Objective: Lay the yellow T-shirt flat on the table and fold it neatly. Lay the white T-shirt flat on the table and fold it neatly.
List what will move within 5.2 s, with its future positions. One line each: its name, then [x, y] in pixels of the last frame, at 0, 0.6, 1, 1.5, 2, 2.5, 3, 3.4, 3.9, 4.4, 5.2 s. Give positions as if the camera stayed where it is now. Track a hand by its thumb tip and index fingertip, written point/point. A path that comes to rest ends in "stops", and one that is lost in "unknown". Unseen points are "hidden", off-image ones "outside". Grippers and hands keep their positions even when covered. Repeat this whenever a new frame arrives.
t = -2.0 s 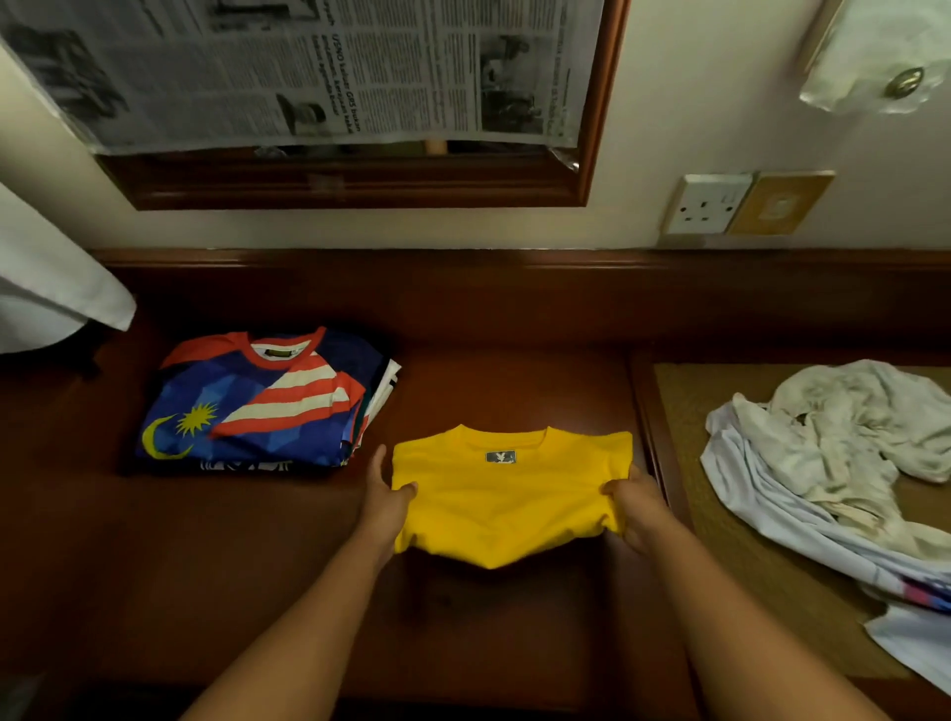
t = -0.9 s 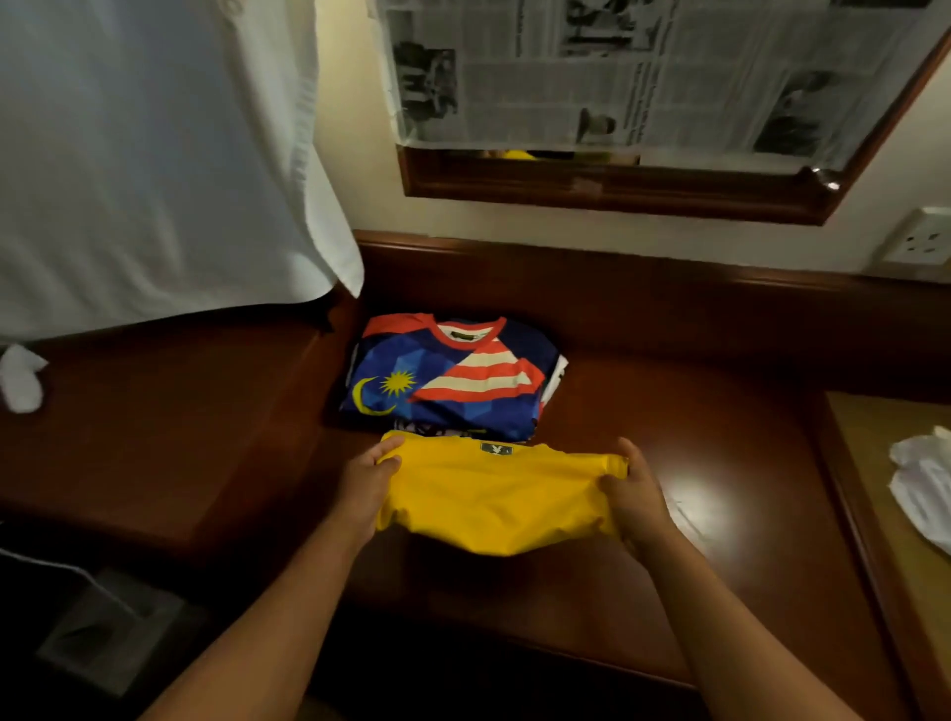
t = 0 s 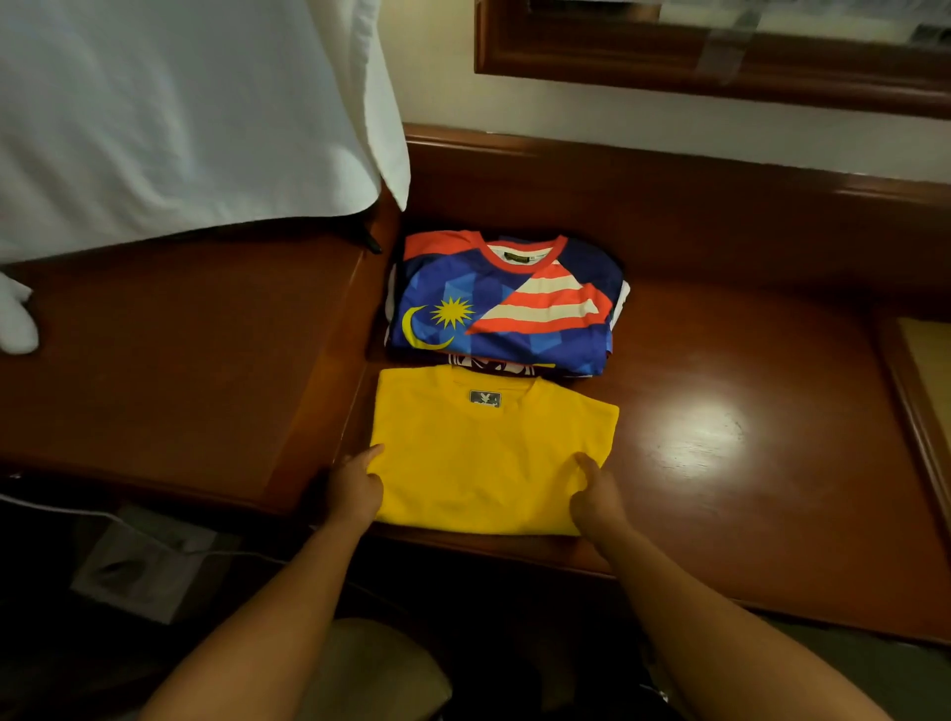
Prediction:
white T-shirt with colourful print: outside outside outside outside outside outside outside outside outside outside [838, 466]
left hand: [363, 477]/[378, 442] [409, 516]/[401, 474] [414, 502]/[407, 464] [553, 478]/[541, 444] [907, 543]/[873, 488] outside outside outside outside outside outside
right hand: [583, 495]/[580, 456] [516, 528]/[517, 484] [520, 518]/[528, 474] [645, 507]/[660, 461] outside outside outside outside outside outside outside

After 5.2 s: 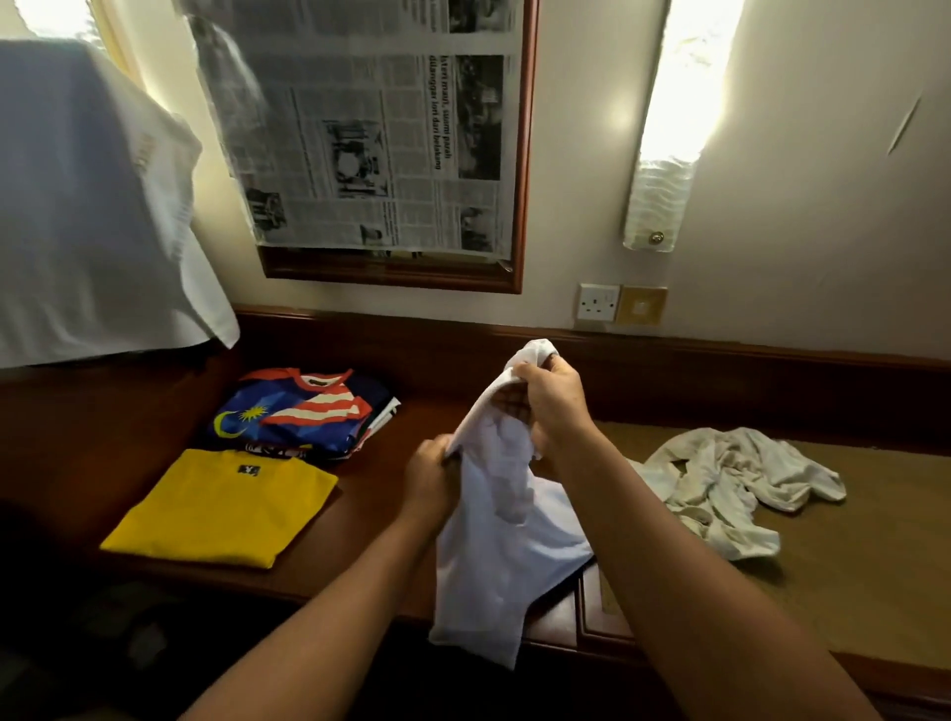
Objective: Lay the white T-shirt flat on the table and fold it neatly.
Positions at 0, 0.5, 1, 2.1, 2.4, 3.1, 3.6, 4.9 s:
white T-shirt with colourful print: [502, 513] [434, 440] [292, 451] [377, 483] [371, 509] [270, 552] [279, 562] [334, 603]
left hand: [462, 450]/[469, 456] [378, 341]/[385, 344] [186, 298]/[185, 335] [128, 316]/[161, 329] [200, 364]/[165, 397] [222, 356]/[250, 363] [251, 365]/[207, 408] [167, 393]/[193, 382]
right hand: [517, 367]/[514, 364] [526, 308]/[535, 321] [337, 331]/[303, 312] [487, 303]/[474, 314] [546, 342]/[500, 327] [316, 509]/[316, 492] [280, 500]/[314, 469] [456, 500]/[446, 527]

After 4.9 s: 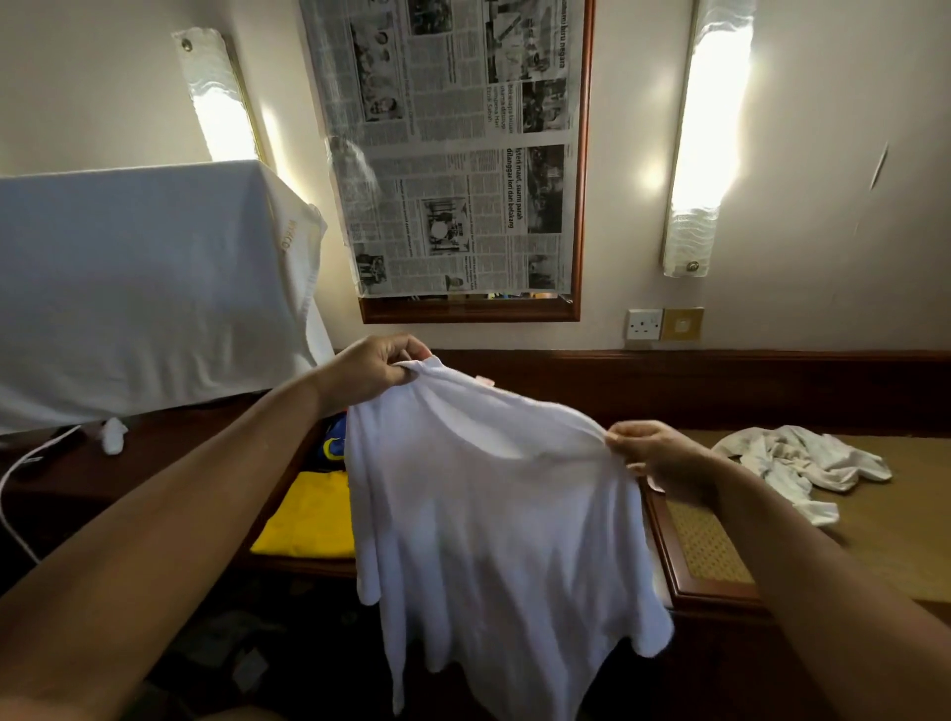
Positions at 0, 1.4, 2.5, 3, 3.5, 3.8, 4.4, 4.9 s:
white T-shirt with colourful print: [505, 535] [534, 514] [543, 484] [545, 502] stops
left hand: [415, 373]/[431, 365] [440, 436]/[426, 460] [471, 399]/[470, 404] [481, 494]/[487, 486] [459, 560]/[451, 548] [439, 566]/[429, 566] [432, 561]/[419, 552] [488, 553]/[483, 537]
right hand: [602, 439]/[598, 457] [675, 427]/[660, 423] [641, 409]/[644, 418] [605, 497]/[604, 500] [599, 560]/[618, 562] [623, 565]/[623, 566] [691, 579]/[690, 572] [639, 548]/[644, 543]

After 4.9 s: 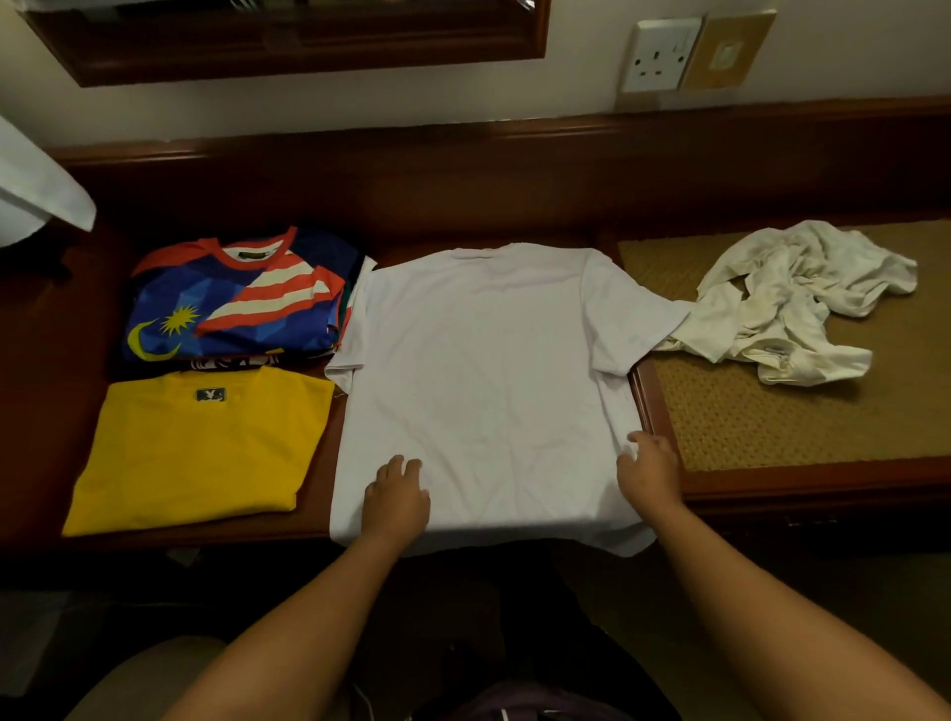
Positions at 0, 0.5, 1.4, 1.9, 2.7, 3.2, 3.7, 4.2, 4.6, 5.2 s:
white T-shirt with colourful print: [490, 398] [496, 382] [550, 357] [528, 365] [459, 353] [455, 343] [470, 350] [493, 373] [502, 385] [504, 393]
left hand: [424, 482]/[415, 453] [548, 347]/[547, 324] [560, 307]/[551, 283] [386, 372]/[375, 356] [317, 316]/[319, 318] [310, 279]/[293, 273] [285, 264]/[280, 264] [350, 384]/[340, 377] [357, 395]/[341, 371] [362, 493]/[348, 494]
right hand: [626, 452]/[630, 436] [635, 329]/[646, 334] [604, 328]/[611, 310] [516, 334]/[518, 316] [348, 320]/[349, 317] [327, 237]/[323, 240] [383, 248]/[372, 248] [510, 391]/[517, 370] [569, 423]/[583, 408] [669, 462]/[670, 468]

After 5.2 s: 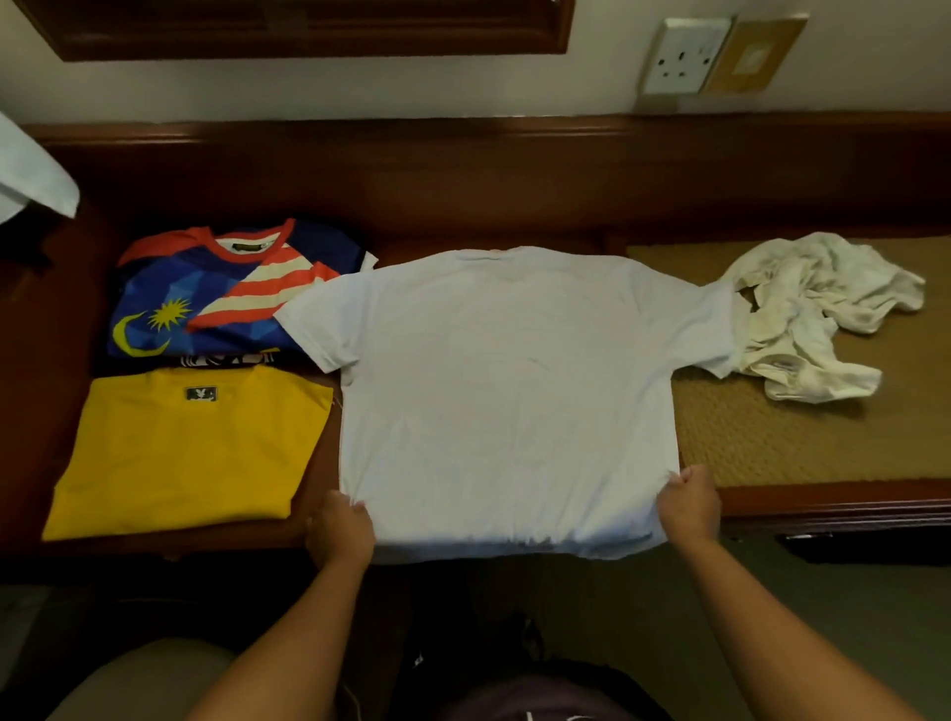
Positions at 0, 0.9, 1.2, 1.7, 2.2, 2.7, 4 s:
white T-shirt with colourful print: [508, 401] [510, 404] [507, 398] [473, 383] [475, 373] [541, 369] [564, 401]
left hand: [360, 502]/[344, 502] [394, 427]/[383, 417] [327, 366]/[308, 372] [297, 356]/[297, 365] [360, 335]/[353, 338] [396, 303]/[404, 293] [388, 287]/[389, 277]
right hand: [676, 479]/[676, 485] [565, 408]/[562, 395] [442, 335]/[440, 327] [300, 306]/[291, 294] [352, 264]/[342, 266] [471, 329]/[470, 332] [497, 338]/[499, 321]

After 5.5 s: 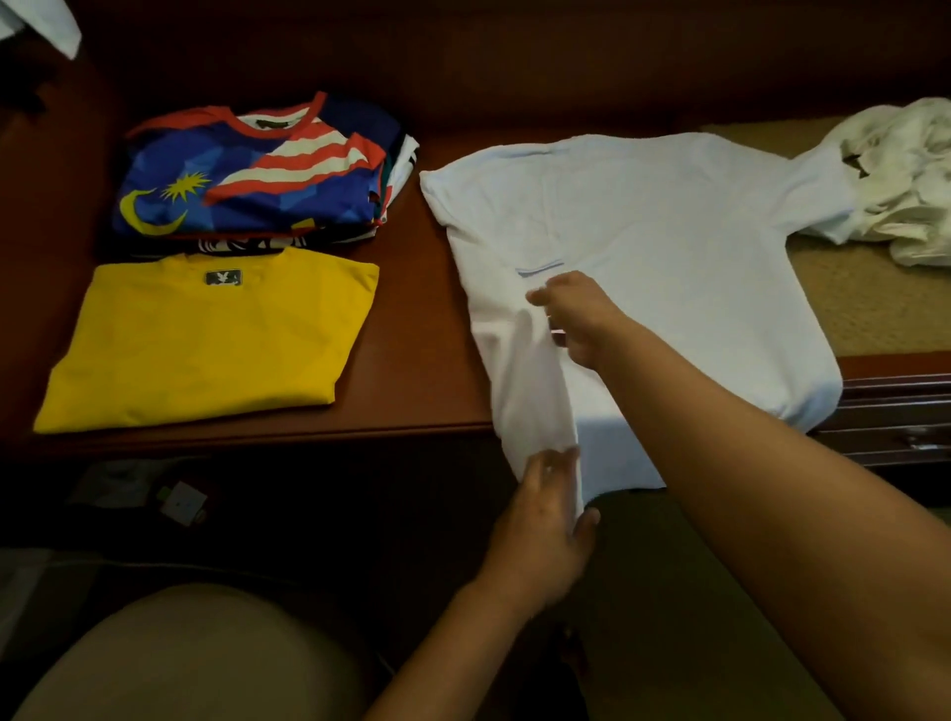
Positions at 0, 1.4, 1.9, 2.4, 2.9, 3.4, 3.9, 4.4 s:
white T-shirt with colourful print: [646, 297] [634, 300] [634, 300] [635, 300] [640, 283] [635, 282] [634, 256] [611, 265]
left hand: [599, 501]/[584, 444] [496, 375]/[489, 342] [471, 245]/[463, 219] [461, 204]/[443, 186] [452, 191]/[430, 192] [450, 183]/[435, 191] [463, 236]/[459, 244] [459, 290]/[436, 275]
right hand: [530, 298]/[536, 282] [620, 414]/[611, 400] [560, 223]/[552, 221] [545, 151]/[560, 127] [541, 176]/[563, 152] [539, 167]/[549, 133] [505, 293]/[516, 301] [552, 310]/[547, 298]

